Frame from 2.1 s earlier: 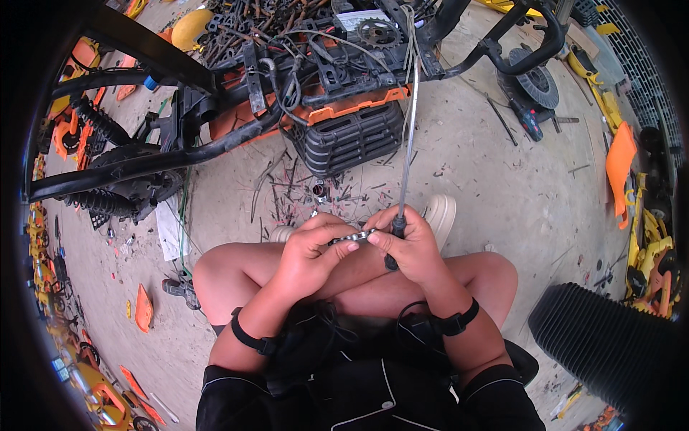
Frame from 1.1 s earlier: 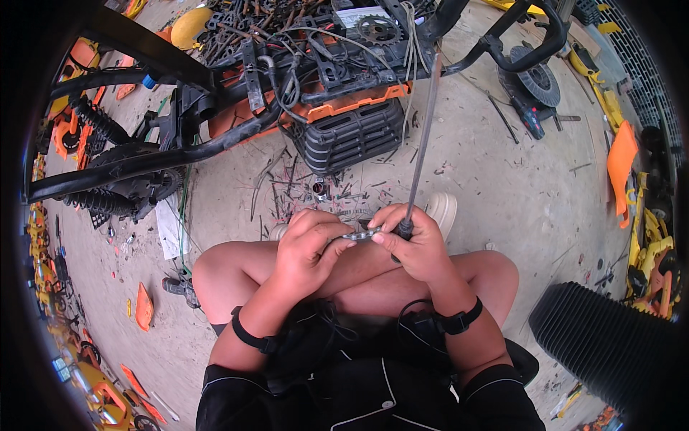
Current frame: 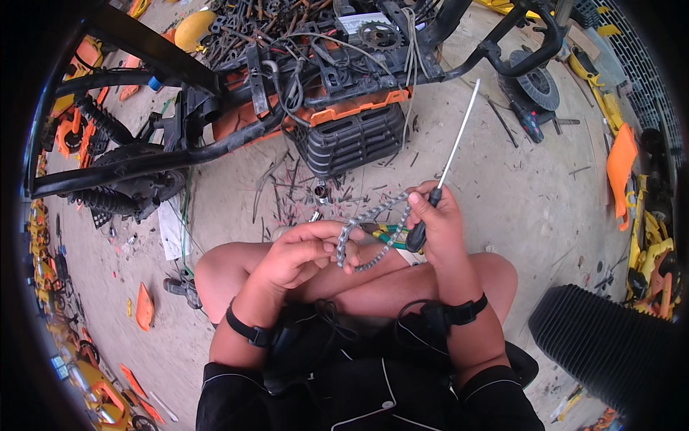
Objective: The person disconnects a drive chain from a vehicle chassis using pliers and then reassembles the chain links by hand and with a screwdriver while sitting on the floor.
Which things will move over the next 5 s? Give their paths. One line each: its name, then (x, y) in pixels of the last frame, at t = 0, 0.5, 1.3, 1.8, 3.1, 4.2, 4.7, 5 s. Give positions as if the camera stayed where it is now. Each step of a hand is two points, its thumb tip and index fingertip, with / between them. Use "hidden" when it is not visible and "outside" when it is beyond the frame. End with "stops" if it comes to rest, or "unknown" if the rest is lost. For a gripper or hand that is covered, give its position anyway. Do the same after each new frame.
silver roller chain loop: (371, 231) (320, 200) (333, 211) (361, 233) (354, 216) (358, 215) (358, 218) (366, 221)
long black-handled screwdriver: (449, 164) (384, 175) (393, 211) stops
left hand: (334, 244)/(360, 232) (322, 222)/(316, 170) (329, 235)/(333, 182) (335, 251)/(366, 204) (339, 218)/(333, 198) (354, 236)/(351, 215) (359, 240)/(356, 220) (353, 237)/(347, 203)
right hand: (412, 195)/(417, 191) (419, 213)/(420, 203) (377, 230)/(377, 203) (356, 259)/(349, 226) (374, 223)/(376, 210) (372, 226)/(374, 216) stops

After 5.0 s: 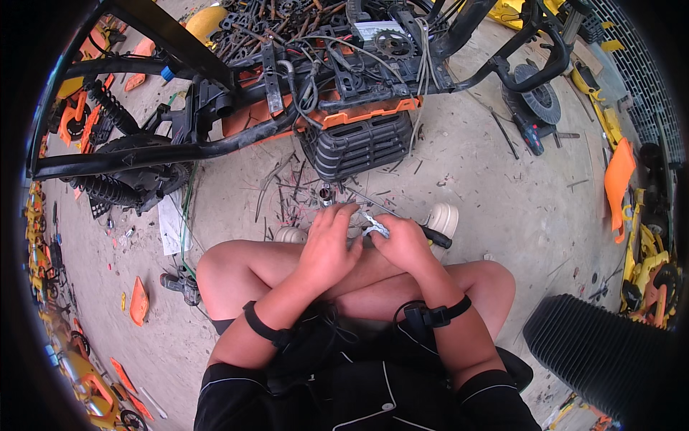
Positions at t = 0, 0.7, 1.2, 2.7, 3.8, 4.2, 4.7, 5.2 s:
silver roller chain loop: (370, 224) (365, 233) (363, 236) (361, 239) (361, 232) (365, 232) (368, 229) (359, 222)
left hand: (358, 240)/(354, 206) (357, 253)/(354, 208) (354, 251)/(353, 209) (346, 246)/(345, 224) (342, 238)/(341, 226) (348, 241)/(346, 228) (357, 242)/(350, 231) (346, 217)/(347, 222)
right hand: (374, 234)/(375, 221) (365, 241)/(366, 227) (364, 246)/(363, 230) (361, 250)/(360, 233) (368, 239)/(369, 229) (371, 238)/(374, 225) (374, 233)/(377, 219) (366, 228)/(364, 227)

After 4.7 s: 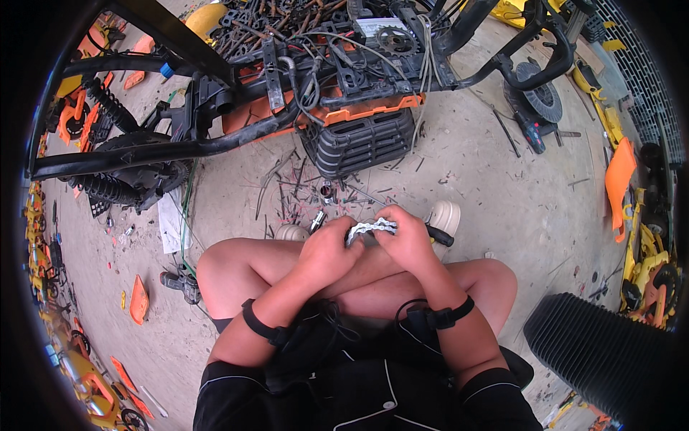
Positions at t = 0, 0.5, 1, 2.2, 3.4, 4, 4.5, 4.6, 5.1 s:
silver roller chain loop: (369, 227) (361, 220) (361, 223) (368, 244) (367, 228) (365, 220) (368, 220) (368, 221) (378, 249)
left hand: (359, 240)/(352, 229) (348, 215)/(348, 219) (354, 225)/(354, 215) (352, 222)/(352, 207) (333, 202)/(347, 205) (326, 198)/(341, 201) (327, 199)/(341, 203) (328, 200)/(342, 203) (359, 238)/(376, 238)
right hand: (376, 231)/(378, 217) (367, 226)/(366, 225) (377, 217)/(373, 217) (394, 205)/(389, 204) (400, 197)/(388, 207) (397, 204)/(388, 205) (399, 203)/(391, 201) (400, 203)/(391, 201) (404, 223)/(389, 226)

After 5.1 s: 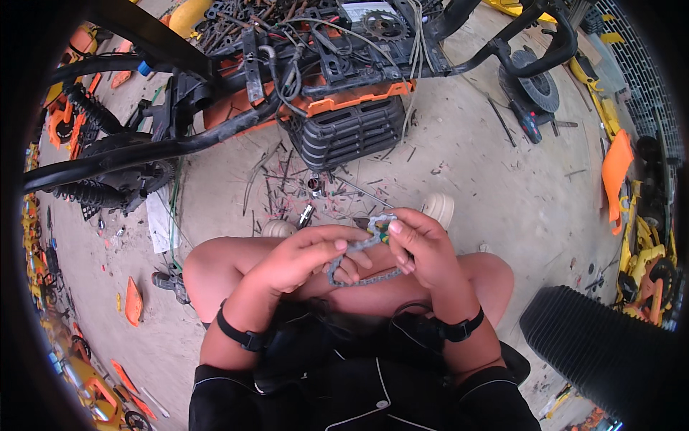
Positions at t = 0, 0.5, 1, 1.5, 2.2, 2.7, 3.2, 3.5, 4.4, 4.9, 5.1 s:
silver roller chain loop: (366, 248) (366, 264) (366, 268) (359, 259) (365, 234) (356, 224) (363, 220) (365, 252) (365, 231) (354, 216) (352, 211)
left hand: (345, 237)/(364, 235) (361, 270)/(361, 245) (360, 264)/(361, 246) (354, 236)/(357, 238) (351, 227)/(366, 230) (357, 232)/(360, 219) (358, 228)/(359, 216) (352, 222)/(358, 222) (335, 204)/(351, 215) (314, 193)/(333, 198) (309, 191)/(329, 194)
right hand: (394, 220)/(378, 223) (379, 251)/(362, 252) (383, 245)/(363, 250) (372, 239)/(355, 243) (382, 228)/(367, 221) (389, 228)/(373, 213) (379, 223)/(375, 217) (383, 219)/(370, 227) (401, 193)/(385, 196) (393, 195)/(373, 199) (395, 193)/(369, 195)

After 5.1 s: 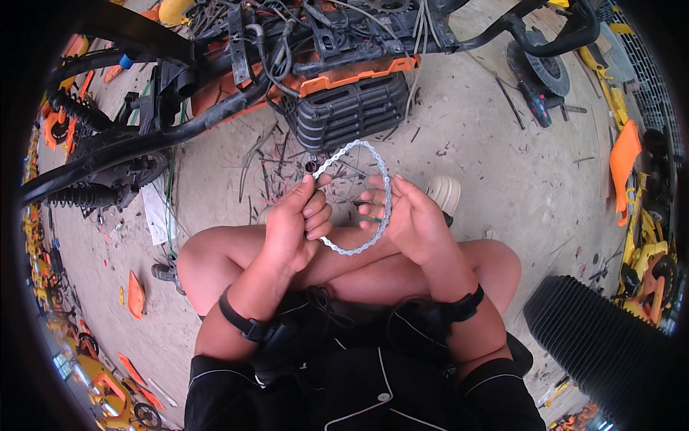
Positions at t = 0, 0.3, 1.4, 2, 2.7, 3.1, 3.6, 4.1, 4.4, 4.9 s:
silver roller chain loop: (352, 197) (359, 192) (361, 191) (360, 194) (358, 202) (361, 200) (363, 209) stops
left hand: (305, 177)/(326, 179) (307, 176)/(327, 180) (323, 184)/(336, 186) (323, 181)/(330, 193) (313, 178)/(327, 194) (315, 178)/(327, 194) (329, 184)/(337, 204) (342, 192)/(346, 212) (339, 191)/(345, 210) (328, 184)/(334, 194)
right hand: (398, 178)/(370, 180) (405, 177)/(385, 172) (400, 178)/(386, 172) (388, 176)/(378, 186) (399, 174)/(382, 191) (393, 171)/(384, 181) (376, 190)/(382, 181) (382, 186)/(381, 186) (390, 182)/(382, 188) (388, 181)/(376, 190)

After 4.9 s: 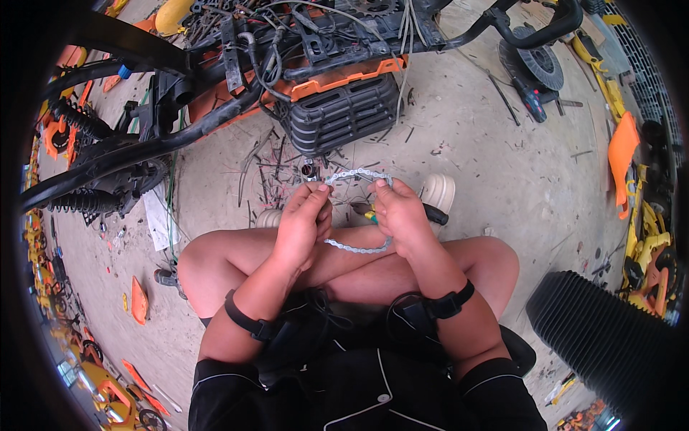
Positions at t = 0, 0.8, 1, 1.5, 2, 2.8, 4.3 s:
left hand: (321, 185)/(328, 194) (326, 193)/(334, 189) (325, 195)/(332, 190) (332, 190)/(338, 202) (330, 187)/(335, 206) (330, 187)/(332, 212) (326, 184)/(327, 212)
right hand: (381, 180)/(370, 190) (375, 187)/(365, 194) (375, 186)/(364, 194) (375, 185)/(365, 192) (372, 186)/(362, 195) (369, 186)/(359, 197) (380, 180)/(372, 192)

